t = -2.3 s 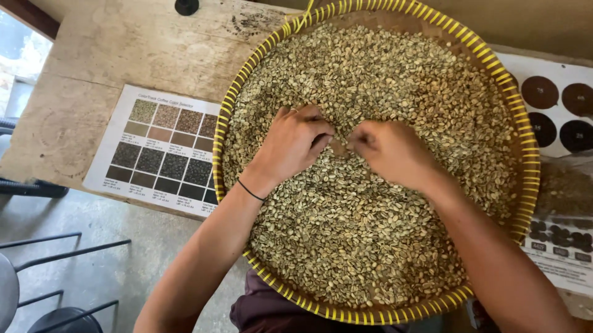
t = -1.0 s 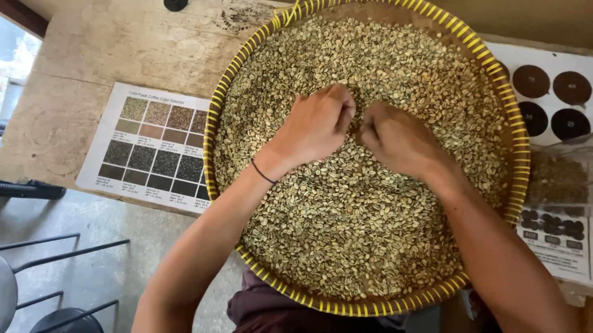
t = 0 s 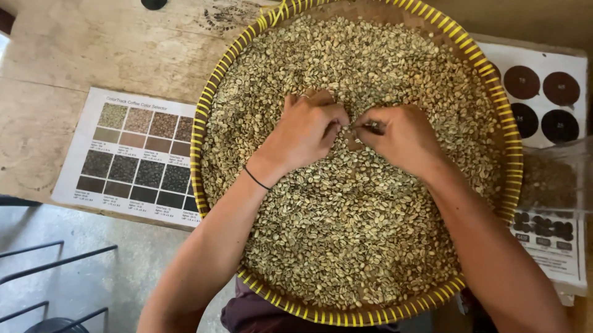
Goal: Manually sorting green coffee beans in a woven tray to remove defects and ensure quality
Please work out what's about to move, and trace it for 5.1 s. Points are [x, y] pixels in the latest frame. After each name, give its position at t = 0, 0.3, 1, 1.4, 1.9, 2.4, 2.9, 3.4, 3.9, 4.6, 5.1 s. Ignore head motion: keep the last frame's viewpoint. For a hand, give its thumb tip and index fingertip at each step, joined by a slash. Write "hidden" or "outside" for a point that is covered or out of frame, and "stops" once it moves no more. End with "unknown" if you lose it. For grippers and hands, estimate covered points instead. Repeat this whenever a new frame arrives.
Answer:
left hand: [334, 131]/[340, 130] [332, 129]/[339, 126] [323, 113]/[334, 106] [361, 137]/[364, 130] [351, 120]/[350, 120] [343, 96]/[345, 101] [363, 121]/[363, 111] [348, 175]/[350, 172] [349, 167]/[345, 166] [333, 143]/[336, 143] [332, 163]/[336, 160]
right hand: [361, 132]/[358, 129] [362, 137]/[357, 136] [379, 141]/[368, 137] [400, 110]/[389, 108] [377, 127]/[373, 125] [374, 115]/[366, 119] [379, 101]/[387, 122] [375, 118]/[383, 144] [381, 131]/[368, 142] [364, 136]/[365, 145] [360, 169]/[353, 163]

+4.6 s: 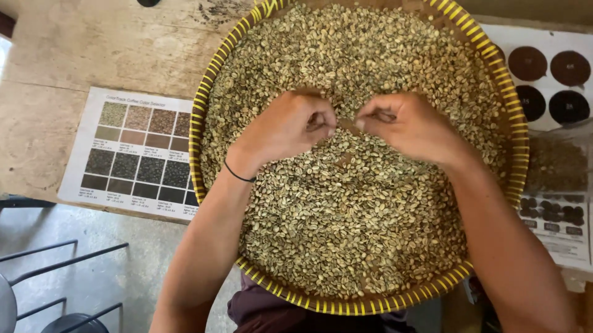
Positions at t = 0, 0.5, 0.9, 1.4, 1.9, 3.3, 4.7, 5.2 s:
left hand: [329, 131]/[332, 131] [329, 152]/[333, 149] [309, 139]/[317, 138] [329, 141]/[334, 140] [336, 149]/[333, 146] [326, 118]/[331, 83] [352, 120]/[345, 73] [344, 124]/[336, 84]
right hand: [360, 123]/[362, 132] [358, 157]/[351, 151] [351, 159]/[346, 153] [381, 113]/[371, 106] [376, 139]/[368, 133] [376, 85]/[393, 130] outside outside

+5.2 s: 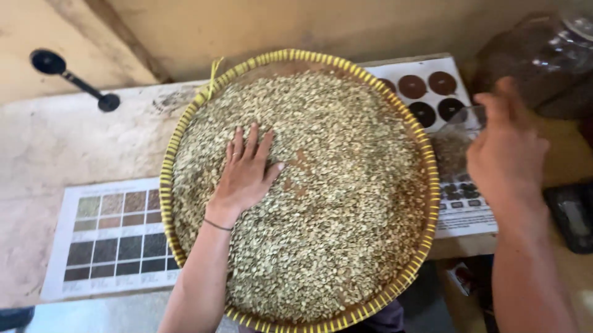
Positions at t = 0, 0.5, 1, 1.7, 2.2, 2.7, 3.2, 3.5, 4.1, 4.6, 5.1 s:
left hand: [284, 165]/[270, 135] [248, 145]/[240, 119] [237, 138]/[226, 123] [241, 160]/[226, 141] [290, 181]/[250, 163] [343, 166]/[309, 141] [358, 189]/[343, 154] [292, 217]/[295, 210] [240, 180]/[243, 175] [255, 169]/[254, 166] [236, 166]/[236, 165]
right hand: [486, 132]/[477, 101] [311, 170]/[321, 132] [239, 228]/[243, 185] [305, 150]/[297, 147] [315, 134]/[307, 125] [315, 127]/[309, 125] [311, 126]/[310, 120] [281, 171]/[278, 141] [285, 176]/[274, 163] [286, 163]/[279, 159] [275, 177]/[270, 177]

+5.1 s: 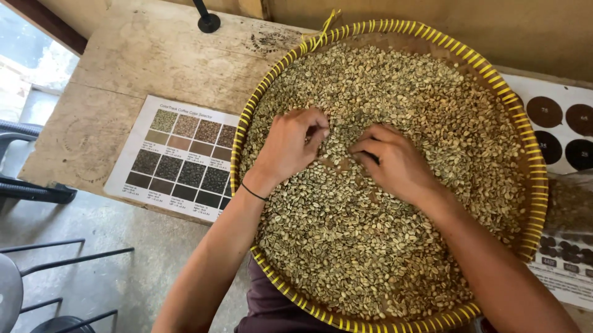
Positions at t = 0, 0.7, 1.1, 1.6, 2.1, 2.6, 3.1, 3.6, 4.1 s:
left hand: [325, 132]/[325, 131] [339, 160]/[340, 157] [334, 152]/[332, 149] [338, 163]/[344, 161] [353, 181]/[354, 179] [358, 182]/[352, 178] [355, 167]/[350, 163] [354, 162]/[356, 159] [369, 138]/[375, 140]
right hand: [360, 158]/[353, 156] [362, 160]/[353, 157] [357, 167]/[353, 162] [388, 146]/[389, 143] [394, 150]/[388, 148] [388, 166]/[380, 165] [383, 173]/[373, 169] [392, 172]/[380, 165] [386, 167]/[377, 165]

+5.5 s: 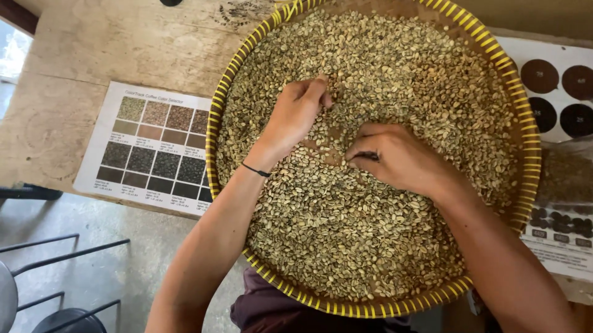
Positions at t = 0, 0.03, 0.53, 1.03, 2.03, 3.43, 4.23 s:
left hand: [321, 82]/[333, 109] [323, 85]/[334, 112] [355, 94]/[370, 136] [338, 96]/[342, 124] [345, 95]/[353, 133] [295, 85]/[289, 102] [312, 151]/[319, 147]
right hand: [359, 162]/[351, 161] [359, 162]/[353, 160] [372, 122]/[364, 122] [365, 137]/[363, 133] [352, 130]/[346, 123] [342, 137]/[342, 89] [381, 134]/[361, 124]

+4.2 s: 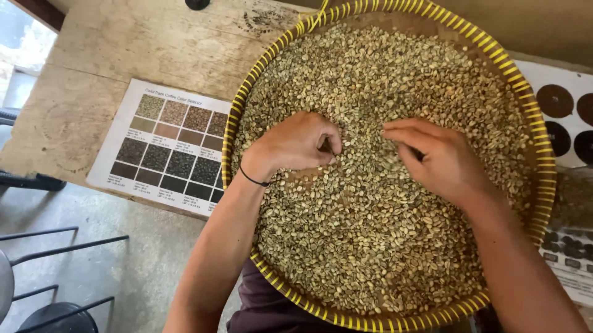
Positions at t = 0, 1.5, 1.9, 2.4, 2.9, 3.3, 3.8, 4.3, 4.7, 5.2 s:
left hand: [330, 160]/[337, 156] [332, 167]/[337, 161] [331, 162]/[339, 162] [335, 158]/[333, 155] [355, 180]/[358, 175] [354, 179]/[357, 175] [346, 169]/[352, 165] [344, 187]/[348, 184] [333, 191]/[337, 191] [337, 148]/[346, 156]
right hand: [401, 148]/[382, 137] [367, 177]/[352, 184] [373, 160]/[362, 163] [373, 172]/[365, 168] [379, 175]/[371, 168] [375, 189]/[365, 182] [369, 194]/[367, 190] [376, 197]/[365, 180] [377, 185]/[372, 180] [391, 160]/[387, 160]

